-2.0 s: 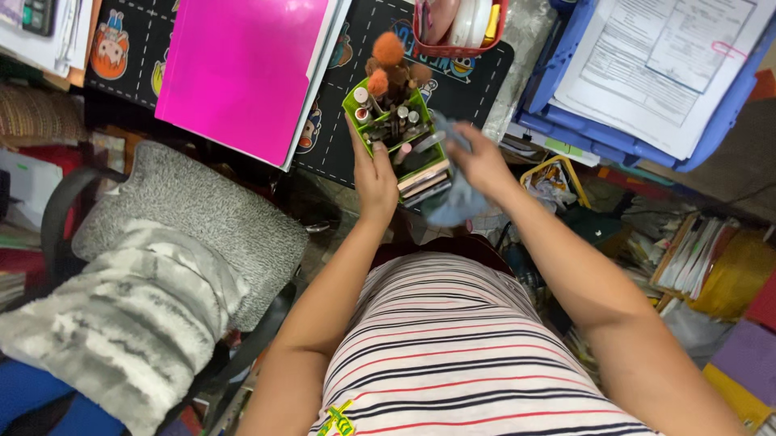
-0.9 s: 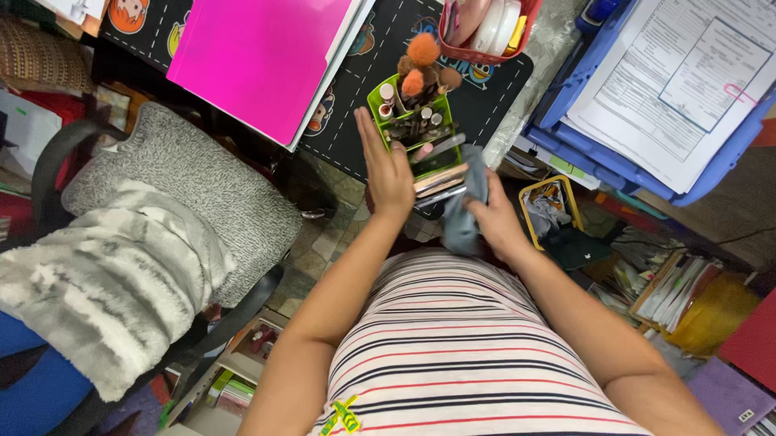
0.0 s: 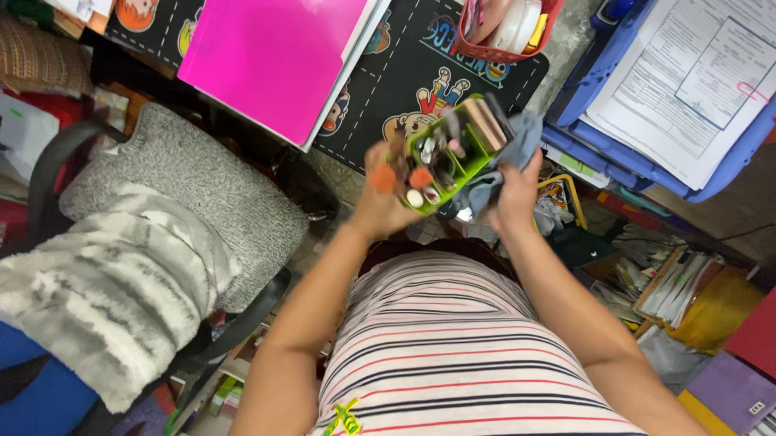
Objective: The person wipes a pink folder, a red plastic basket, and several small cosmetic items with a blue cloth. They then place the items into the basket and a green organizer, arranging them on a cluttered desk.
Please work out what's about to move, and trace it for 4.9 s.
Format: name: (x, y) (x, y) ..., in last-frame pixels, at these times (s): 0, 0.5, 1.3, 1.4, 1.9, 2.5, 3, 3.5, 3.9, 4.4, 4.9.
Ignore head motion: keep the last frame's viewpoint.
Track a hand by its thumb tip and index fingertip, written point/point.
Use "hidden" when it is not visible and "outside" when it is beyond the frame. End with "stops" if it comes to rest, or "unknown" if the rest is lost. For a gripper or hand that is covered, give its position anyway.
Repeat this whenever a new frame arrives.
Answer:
green organizer with makeup brushes: (451, 154) (433, 135) (439, 123) (448, 120) (487, 74) (429, 217) stops
blue cloth: (507, 160) (473, 174) (430, 212) (426, 229) (463, 183) (474, 156) (435, 217) (382, 352) outside outside outside
left hand: (435, 208)/(400, 138) (459, 213)/(390, 148) (437, 188)/(391, 122) (430, 178)/(396, 100) (432, 107)/(423, 37) (429, 132)/(395, 100) (419, 223)/(401, 205) (380, 366)/(367, 351) outside outside outside
right hand: (500, 164)/(525, 132) (466, 187)/(479, 153) (443, 190)/(452, 160) (443, 215)/(442, 187) (472, 174)/(477, 137) (489, 139)/(484, 102) (436, 223)/(419, 183) (392, 380)/(366, 334) outside/(339, 416) outside outside

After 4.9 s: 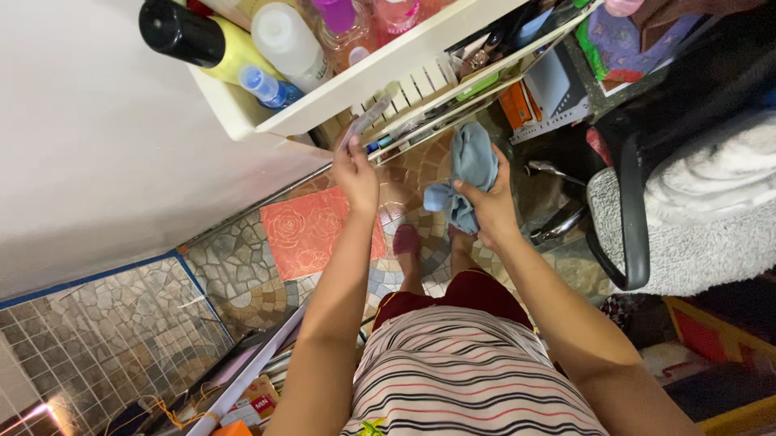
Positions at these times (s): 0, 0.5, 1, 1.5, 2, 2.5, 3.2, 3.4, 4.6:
blue cloth: (467, 173) (401, 195) (498, 240) (647, 284) (692, 281) (727, 234) outside outside outside
lilac packaged makeup brush: (367, 119) (427, 193) (424, 239) (548, 250) (682, 243) (732, 198) outside outside outside
left hand: (353, 137)/(354, 124) (389, 211)/(397, 195) (394, 240)/(409, 233) (500, 220)/(520, 215) (680, 245)/(665, 198) (670, 251)/(698, 237) outside outside (752, 330)/outside
right hand: (455, 184)/(486, 144) (418, 224)/(415, 194) (496, 259)/(525, 237) (647, 284)/(678, 261) (656, 300)/(710, 243) (705, 270)/(754, 249) outside outside outside

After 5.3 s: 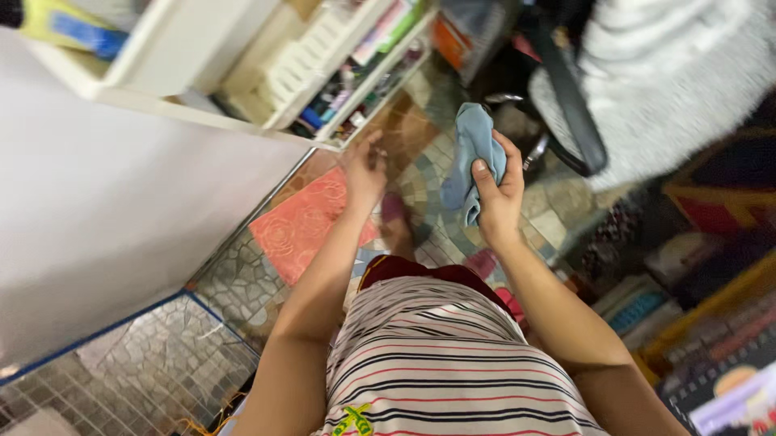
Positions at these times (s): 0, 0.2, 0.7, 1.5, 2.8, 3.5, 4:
blue cloth: (473, 160) (416, 135) (384, 125) (435, 137) (571, 166) (579, 144) (549, 171)
small flat cream packet: hidden hidden hidden (415, 166) (525, 170) (527, 182) (534, 132)
left hand: (381, 157)/(379, 131) (329, 119)/(314, 89) (273, 85)/(272, 86) (400, 159)/(427, 144) (513, 150)/(523, 142) (509, 189)/(563, 194) (492, 169)/(556, 166)
right hand: (475, 164)/(491, 136) (418, 137)/(433, 108) (386, 125)/(398, 100) (442, 178)/(442, 141) (556, 178)/(586, 133) (561, 183)/(590, 159) (543, 195)/(565, 171)

